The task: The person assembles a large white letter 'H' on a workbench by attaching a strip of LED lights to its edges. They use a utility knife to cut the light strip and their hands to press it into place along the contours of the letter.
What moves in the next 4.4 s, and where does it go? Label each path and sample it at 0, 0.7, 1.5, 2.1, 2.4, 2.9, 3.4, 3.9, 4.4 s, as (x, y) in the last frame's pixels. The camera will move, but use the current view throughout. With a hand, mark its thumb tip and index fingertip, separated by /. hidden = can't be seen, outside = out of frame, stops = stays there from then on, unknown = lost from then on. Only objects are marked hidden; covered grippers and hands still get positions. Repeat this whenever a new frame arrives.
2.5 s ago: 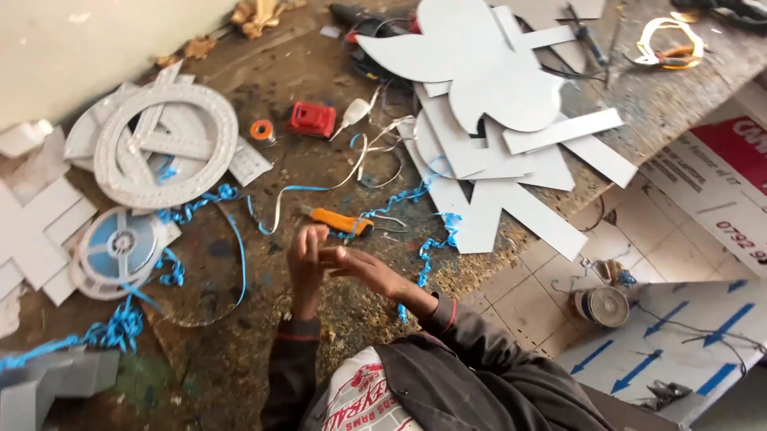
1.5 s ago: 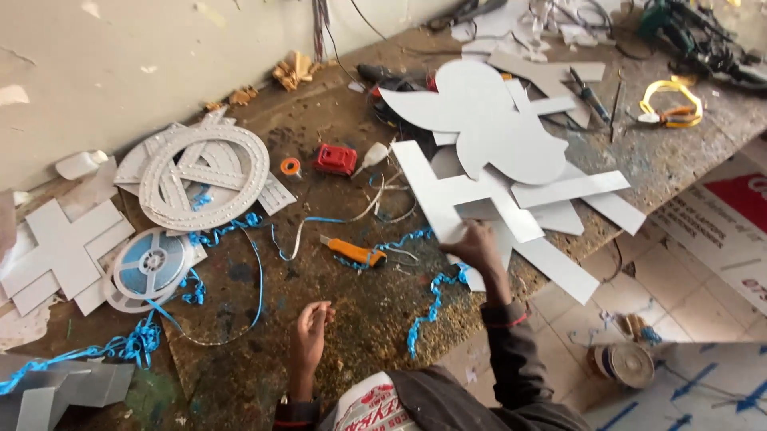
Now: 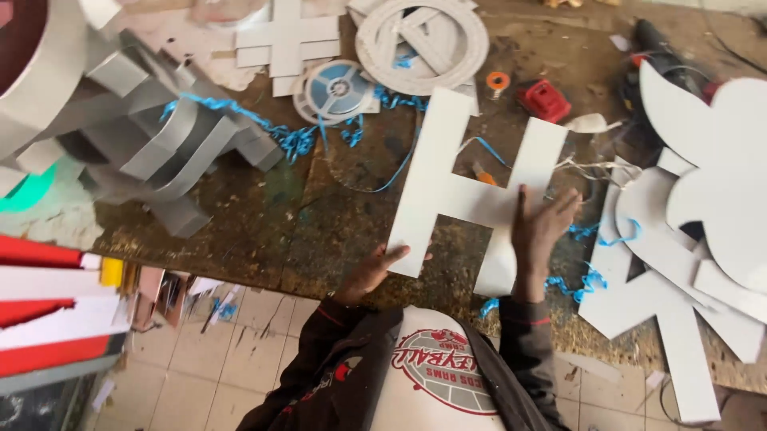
white letter H: (475, 201) (485, 222) (411, 206) (409, 214) stops
LED strip with blue backing: (381, 189) (399, 178) (342, 148) (380, 215) (378, 224) (380, 221) (380, 222) (401, 221) (382, 195)
plastic reel of blue LED strip: (338, 89) (338, 89) (338, 89) (338, 89) (338, 89) (338, 89) (338, 89) (357, 123) (343, 126)
left hand: (421, 244)/(417, 252) (400, 194)/(393, 184) (333, 168)/(328, 147) (415, 237)/(421, 237) (421, 245)/(421, 242) (431, 226)/(430, 224) (418, 238)/(422, 238) (230, 245)/(225, 226) (436, 215)/(425, 206)
right hand: (516, 189)/(575, 187) (541, 241)/(549, 229) (470, 207)/(473, 195) (461, 208)/(436, 205) (455, 217)/(441, 218) (436, 226)/(431, 230) (457, 213)/(450, 216) (552, 187)/(541, 194) (424, 217)/(425, 228)

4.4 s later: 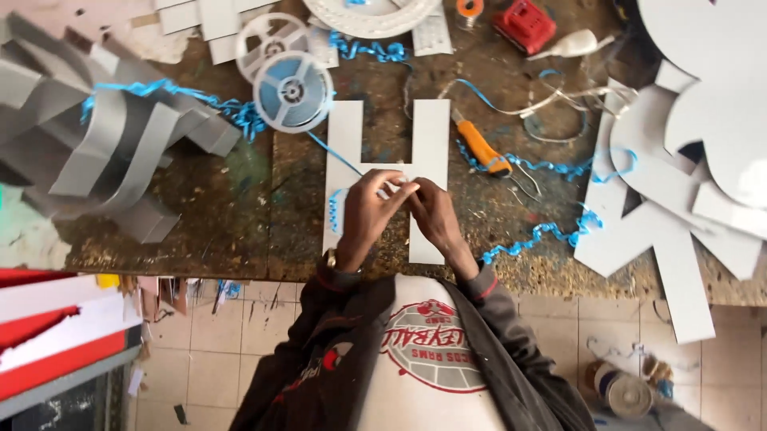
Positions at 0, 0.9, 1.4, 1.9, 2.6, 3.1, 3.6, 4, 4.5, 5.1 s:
white letter H: (387, 177) (371, 185) (374, 183) (375, 182) (382, 183) (395, 208) (432, 199) (435, 226) stops
LED strip with blue backing: (354, 169) (344, 171) (286, 209) (142, 245) (201, 255) (256, 249) (279, 248) (313, 249) (489, 181) (534, 181)
left hand: (414, 186)/(402, 177) (359, 174)/(373, 158) (167, 277)/(163, 250) outside (69, 229)/(73, 221) (264, 210)/(270, 200) (355, 204)/(365, 198) (439, 194)/(438, 192) (474, 179)/(475, 178) (532, 176)/(531, 169)
right hand: (404, 186)/(407, 197) (413, 184)/(437, 163) (407, 188)/(409, 179) (399, 223)/(402, 186) (386, 246)/(401, 198) (435, 248)/(418, 205) (464, 188)/(433, 185) (436, 199)/(436, 196) (504, 183)/(504, 185) (536, 192)/(530, 196)

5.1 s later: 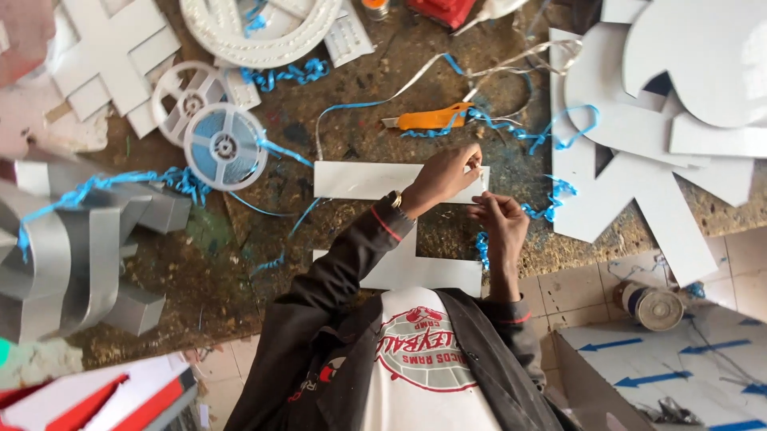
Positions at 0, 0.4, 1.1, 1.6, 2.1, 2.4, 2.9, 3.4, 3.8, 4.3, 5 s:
LED strip with blue backing: (482, 180) (485, 187) (483, 183) (485, 183) (484, 184) (483, 183) (483, 182) (485, 187) (484, 184) (479, 177) (399, 155)
right hand: (485, 193)/(482, 195) (485, 199)/(483, 203) (488, 196)/(488, 203) (485, 195)/(486, 194) (486, 196)/(482, 200) (482, 196)/(480, 199) (479, 196)/(481, 196) (481, 198)/(483, 197) (481, 200)/(481, 193) (473, 183)/(482, 180) (483, 183)/(484, 183)

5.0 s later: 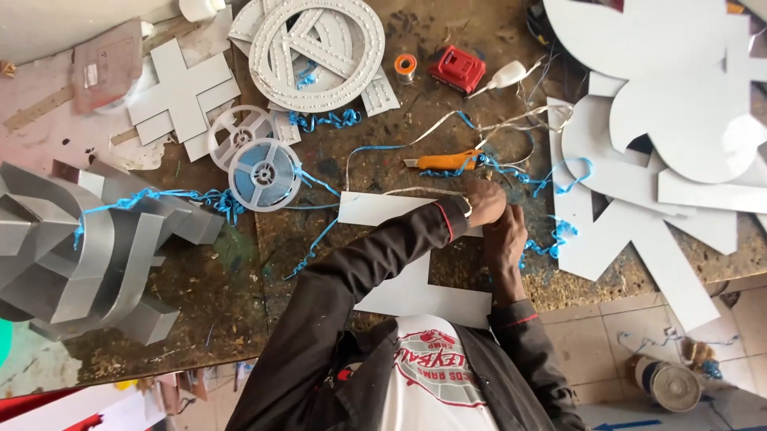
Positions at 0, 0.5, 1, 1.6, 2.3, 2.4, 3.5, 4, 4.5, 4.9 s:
LED strip with blue backing: (419, 189) (415, 193) (413, 188) (412, 195) (419, 199) (419, 199) (404, 194) (461, 207) (438, 209) (423, 207)
left hand: (500, 201)/(489, 206) (498, 214)/(484, 211) (493, 200)/(488, 201) (498, 196)/(488, 199) (494, 204)/(488, 211) (497, 204)/(489, 211) (488, 204)/(480, 213) (453, 213)/(447, 217) (394, 210)/(394, 211) (362, 200)/(361, 203)

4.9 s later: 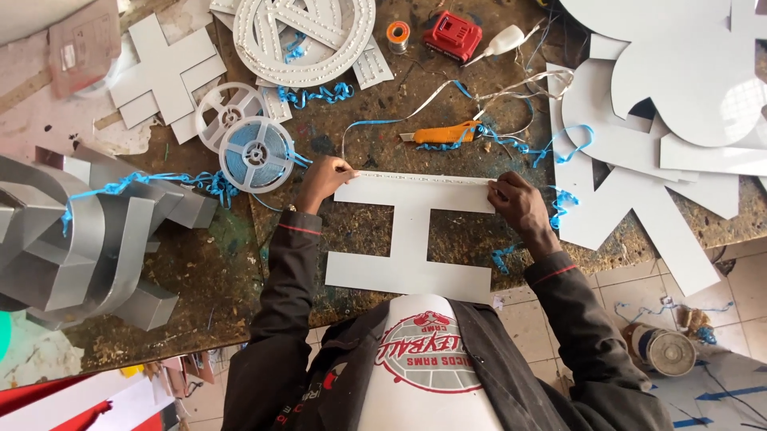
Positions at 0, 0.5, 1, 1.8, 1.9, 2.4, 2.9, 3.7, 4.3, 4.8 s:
right hand: (484, 189)/(489, 187) (488, 189)/(489, 187) (491, 188)/(491, 188) (488, 193)/(492, 194) (485, 198)/(490, 193) (483, 202)/(491, 190) (482, 204)/(490, 187) (473, 203)/(489, 187) (488, 184)/(493, 187) (473, 185)/(480, 179)

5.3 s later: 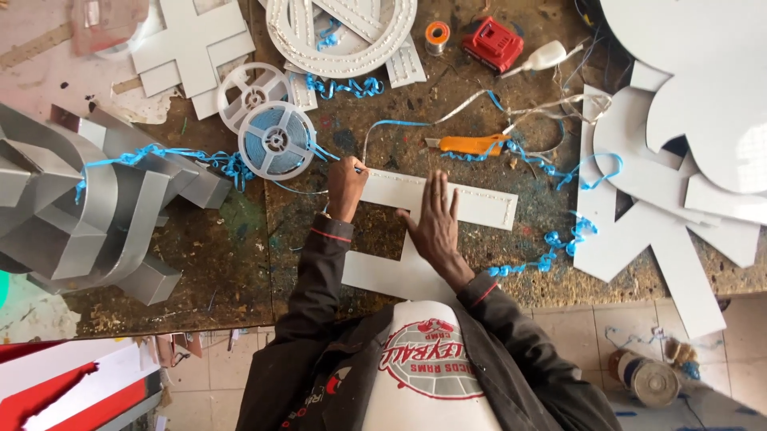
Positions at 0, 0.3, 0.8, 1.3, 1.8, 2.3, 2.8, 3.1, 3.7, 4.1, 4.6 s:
white letter H: (418, 243) (418, 243) (427, 244) (405, 224) (404, 236) (394, 233) stops
LED strip with blue backing: (413, 181) (406, 184) (418, 182) (439, 168) (439, 175) (432, 156) (392, 151) (392, 153) (425, 147) stops
left hand: (366, 172)/(364, 170) (365, 172)/(359, 168) (366, 161)/(364, 165) (421, 132)/(420, 131) (435, 149)/(436, 146) (426, 141)/(429, 142) (220, 112)/(217, 110) (257, 128)/(245, 112) (416, 143)/(418, 143) (424, 138)/(424, 138) (425, 149)/(421, 151)
right hand: (394, 212)/(427, 182) (401, 228)/(413, 188) (468, 237)/(467, 203) (446, 242)/(472, 217) (449, 186)/(456, 175) (433, 161)/(440, 158) (424, 154)/(438, 150) (426, 154)/(440, 148) (426, 153)/(438, 149) (426, 150)/(435, 149) (432, 151)/(431, 147)

